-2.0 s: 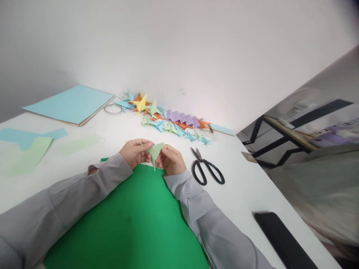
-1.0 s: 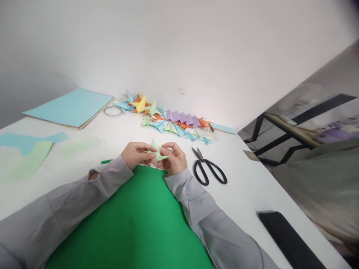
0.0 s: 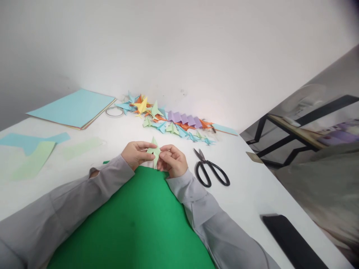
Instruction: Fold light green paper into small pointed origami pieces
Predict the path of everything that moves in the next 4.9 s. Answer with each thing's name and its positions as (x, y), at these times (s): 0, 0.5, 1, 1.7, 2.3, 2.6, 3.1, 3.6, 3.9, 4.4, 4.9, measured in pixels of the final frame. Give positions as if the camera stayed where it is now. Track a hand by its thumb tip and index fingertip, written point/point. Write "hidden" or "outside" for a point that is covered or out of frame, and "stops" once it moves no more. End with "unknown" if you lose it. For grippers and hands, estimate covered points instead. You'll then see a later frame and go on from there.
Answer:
right hand: (160, 153)/(161, 150) (159, 154)/(161, 151) (158, 157)/(158, 153) (161, 154)/(160, 152) (159, 155)/(161, 152) (161, 154)/(162, 152) (161, 156)/(161, 153) (159, 153)/(159, 154) (158, 153)/(162, 153) (158, 155)/(163, 150) (157, 155)/(160, 158)

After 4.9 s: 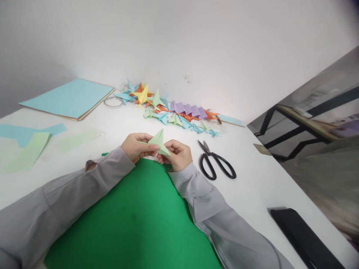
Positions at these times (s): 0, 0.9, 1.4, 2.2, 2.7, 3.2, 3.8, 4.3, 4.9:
left hand: (163, 147)/(158, 144) (162, 150)/(156, 145) (163, 149)/(158, 145) (162, 156)/(159, 145) (164, 151)/(158, 146) (163, 145)/(156, 143) (165, 154)/(158, 150) (166, 153)/(156, 152) (166, 151)/(157, 153)
right hand: (158, 146)/(161, 150) (163, 142)/(159, 154) (160, 143)/(161, 151) (159, 143)/(162, 154) (167, 137)/(160, 156) (158, 142)/(163, 161) (158, 142)/(161, 157) (160, 141)/(162, 158) (158, 143)/(159, 158)

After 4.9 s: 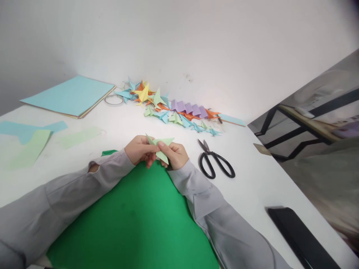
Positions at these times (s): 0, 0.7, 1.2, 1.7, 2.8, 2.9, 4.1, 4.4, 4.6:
light green origami piece: (160, 147) (162, 147) (165, 145) (162, 147) (156, 137) stops
left hand: (166, 149)/(157, 152) (167, 148)/(156, 154) (170, 153)/(160, 156) (167, 150)/(161, 142) (160, 137)/(152, 141) (160, 137)/(152, 141) (160, 144)/(153, 142) stops
right hand: (158, 141)/(159, 157) (162, 139)/(160, 158) (164, 137)/(164, 154) (163, 139)/(159, 156) (161, 139)/(162, 143) (160, 140)/(162, 141) (167, 136)/(163, 137) (166, 135)/(164, 143) (156, 143)/(159, 147)

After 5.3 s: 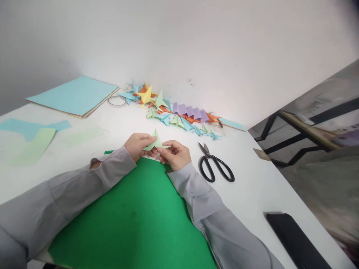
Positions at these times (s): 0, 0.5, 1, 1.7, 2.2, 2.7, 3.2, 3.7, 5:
left hand: (160, 137)/(156, 146) (164, 142)/(158, 144) (164, 141)/(158, 143) (164, 144)/(157, 145) (162, 140)/(155, 145) (163, 139)/(157, 145) (162, 144)/(157, 145) (162, 143)/(157, 143) (162, 138)/(155, 144)
right hand: (156, 148)/(161, 146) (160, 145)/(160, 148) (160, 144)/(160, 150) (158, 145)/(159, 152) stops

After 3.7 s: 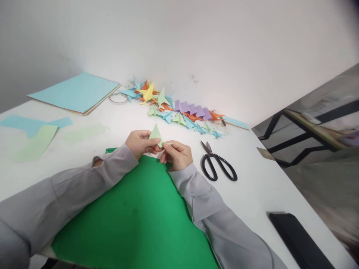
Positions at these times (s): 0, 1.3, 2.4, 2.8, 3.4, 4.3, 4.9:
light green origami piece: (156, 136) (158, 138) (163, 142) (162, 142) (163, 141) (165, 144) (164, 144)
left hand: (164, 141)/(159, 140) (164, 135)/(157, 142) (166, 152)/(163, 141) (164, 149)/(160, 139) (165, 151)/(159, 140) (166, 141)/(162, 141) (164, 142)/(162, 140)
right hand: (162, 142)/(160, 148) (159, 144)/(160, 151) (163, 142)/(171, 142) (162, 142)/(163, 140) (162, 143)/(166, 139) stops

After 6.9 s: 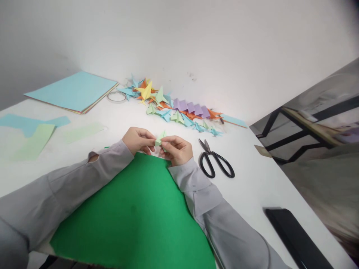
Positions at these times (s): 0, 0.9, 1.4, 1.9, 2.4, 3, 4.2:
left hand: (162, 145)/(155, 141) (159, 146)/(157, 141) (157, 143)/(158, 142) (162, 143)/(152, 136) (164, 144)/(153, 139) (163, 134)/(156, 138) (161, 150)/(157, 141)

